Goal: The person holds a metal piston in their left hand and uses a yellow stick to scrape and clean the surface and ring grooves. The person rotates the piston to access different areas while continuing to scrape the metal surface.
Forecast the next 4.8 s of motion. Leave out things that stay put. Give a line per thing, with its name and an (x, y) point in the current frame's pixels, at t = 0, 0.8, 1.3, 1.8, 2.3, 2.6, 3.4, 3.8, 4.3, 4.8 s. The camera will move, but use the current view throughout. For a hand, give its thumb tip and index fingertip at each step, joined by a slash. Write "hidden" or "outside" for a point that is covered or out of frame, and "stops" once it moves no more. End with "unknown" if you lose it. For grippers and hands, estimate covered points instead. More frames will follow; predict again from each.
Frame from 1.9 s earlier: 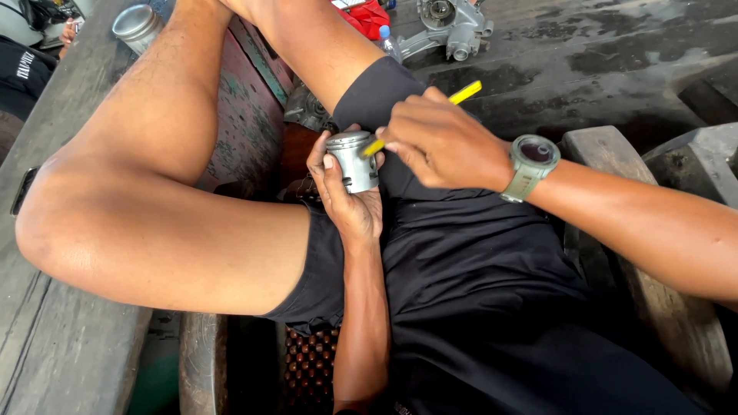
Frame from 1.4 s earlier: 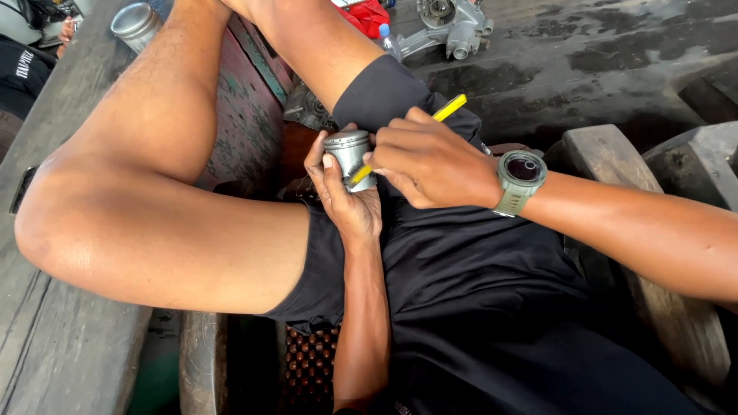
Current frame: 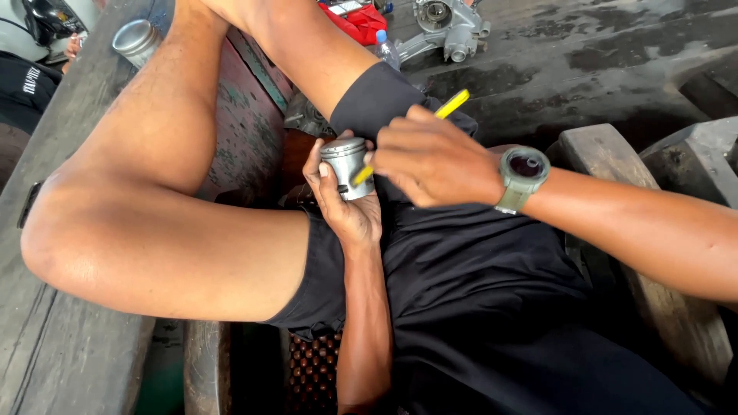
yellow cleaning stick: (411, 137) (407, 144) (414, 123) (403, 145) (414, 127) (419, 124) (408, 154) (413, 146) (412, 159) (415, 143)
right hand: (381, 167)/(370, 171) (377, 168)/(376, 175) (381, 150)/(392, 156) (374, 171)/(382, 177) (384, 151)/(386, 156) (387, 147)/(387, 152) (375, 174)/(380, 179) (379, 167)/(385, 170) (379, 181)/(388, 181) (381, 160)/(387, 163)

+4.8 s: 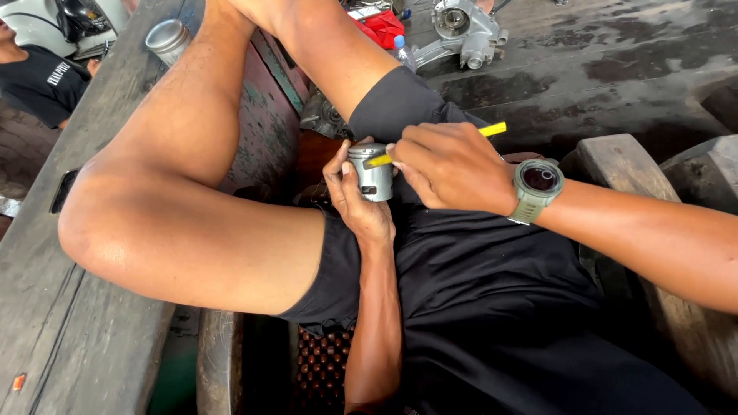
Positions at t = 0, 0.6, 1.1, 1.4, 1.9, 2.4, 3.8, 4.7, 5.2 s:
yellow cleaning stick: (435, 145) (436, 146) (429, 162) (429, 163) (436, 146) (427, 165) (433, 152) (427, 154) (435, 134)
left hand: (344, 167)/(344, 144) (341, 167)/(343, 144) (341, 167)/(342, 145) (341, 167)/(343, 145) (342, 167)/(342, 143) (339, 168)/(342, 145) (335, 173)/(335, 148) (339, 172)/(342, 146) (326, 174)/(333, 142)
right hand: (401, 161)/(406, 164) (401, 163)/(402, 163) (399, 178)/(403, 183) (397, 181)/(403, 184) (401, 163)/(402, 163) (400, 184)/(404, 187) (396, 170)/(405, 173) (395, 166)/(403, 176) (412, 141)/(408, 143)

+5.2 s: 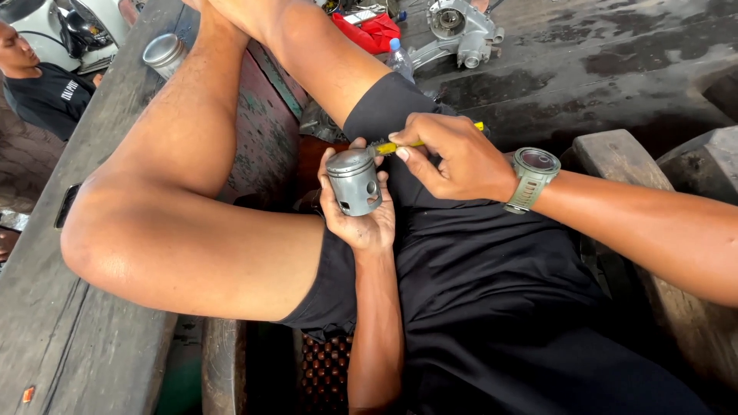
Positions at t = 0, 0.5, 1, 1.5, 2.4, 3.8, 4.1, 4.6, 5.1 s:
silver metal piston: (354, 182) (357, 184) (382, 176) (370, 185) (330, 181) (346, 177) stops
yellow cleaning stick: (427, 138) (424, 117) (448, 93) (456, 86) (393, 140) (397, 120) (395, 129) (396, 131) (401, 113)
left hand: (323, 181)/(328, 150) (358, 194)/(324, 154) (410, 199)/(347, 147) (400, 203)/(338, 166) (288, 192)/(311, 139) (304, 187)/(319, 147) (311, 185)/(326, 147) stops
right hand: (404, 146)/(401, 148) (409, 120)/(400, 116) (424, 98)/(425, 91) (436, 98)/(428, 83) (364, 162)/(365, 166) (368, 158)/(376, 161) (369, 165)/(379, 169) (369, 166)/(373, 173) (373, 150)/(376, 157)

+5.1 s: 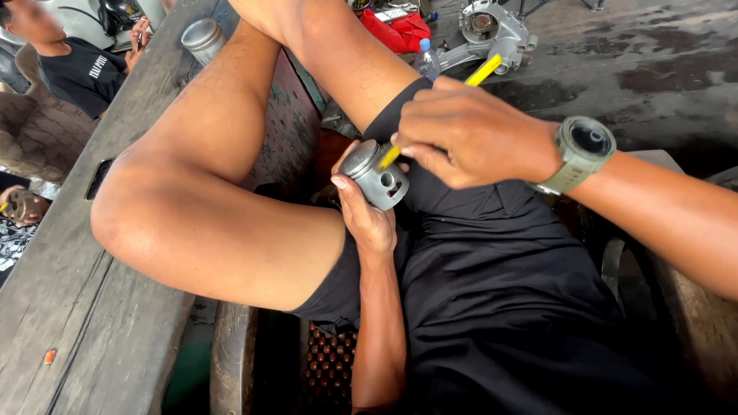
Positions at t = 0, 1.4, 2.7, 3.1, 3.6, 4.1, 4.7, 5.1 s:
yellow cleaning stick: (439, 113) (434, 134) (430, 138) (439, 118) (432, 138) (443, 112) (437, 141) (441, 150)
right hand: (406, 148)/(409, 155) (405, 166)/(403, 173) (403, 170)/(403, 180) (406, 154)/(414, 159) (405, 169)/(407, 178) (408, 144)/(414, 148) (404, 171)/(413, 171) (414, 181)/(423, 181)

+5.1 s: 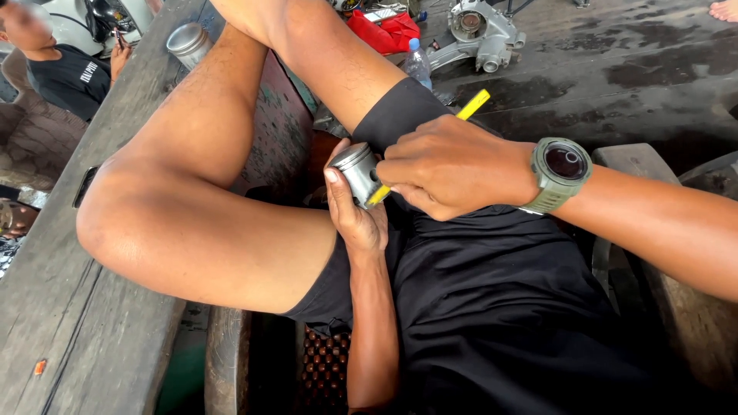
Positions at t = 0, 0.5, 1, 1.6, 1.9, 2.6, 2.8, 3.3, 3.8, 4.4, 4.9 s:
yellow cleaning stick: (427, 150) (422, 152) (424, 153) (424, 153) (424, 154) (423, 152) (424, 151) (431, 140) (421, 125) (410, 128) (407, 138)
left hand: (327, 173)/(347, 141) (324, 171)/(338, 138) (328, 174)/(342, 141) (327, 173)/(340, 140) (327, 173)/(340, 140) (341, 179)/(341, 140) (340, 176)/(337, 138) (341, 170)/(339, 137) (342, 178)/(342, 131) (316, 187)/(357, 137) (315, 185)/(361, 139)
right hand: (401, 181)/(410, 181) (393, 184)/(384, 189) (396, 183)/(388, 192) (390, 183)/(406, 182) (392, 184)/(400, 183) (391, 183)/(398, 180) (391, 180)/(397, 178) (395, 170)/(397, 168) (396, 158)/(373, 163) (388, 162)/(381, 175) (391, 166)/(378, 186)

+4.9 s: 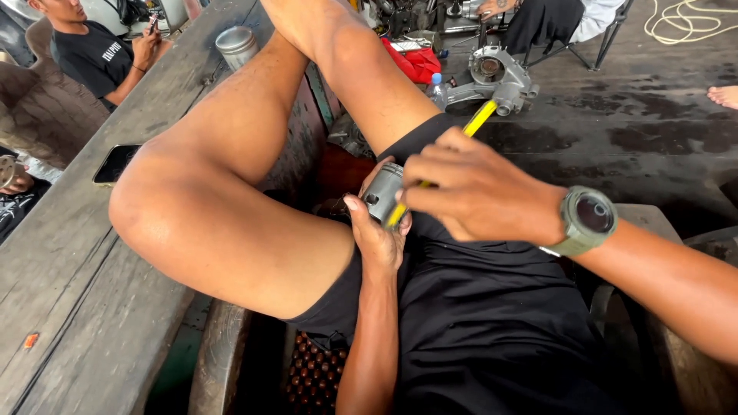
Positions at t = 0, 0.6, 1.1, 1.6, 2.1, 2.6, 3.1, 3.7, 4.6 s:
yellow cleaning stick: (441, 165) (436, 172) (461, 139) (481, 116) (474, 122) (468, 127) (461, 138) (457, 158) (464, 160)
left hand: (341, 195)/(389, 158) (342, 199)/(383, 157) (334, 193)/(379, 155) (367, 196)/(368, 151) (380, 191)/(369, 151) (397, 192)/(370, 153) (406, 191)/(377, 159) (417, 189)/(375, 161) (413, 189)/(371, 166)
right hand: (421, 188)/(405, 206) (419, 194)/(410, 214) (428, 166)/(420, 166) (446, 133)/(439, 131) (438, 139)/(430, 140) (436, 145)/(430, 143) (430, 156)/(420, 154) (423, 182)/(418, 180) (429, 186)/(432, 188)

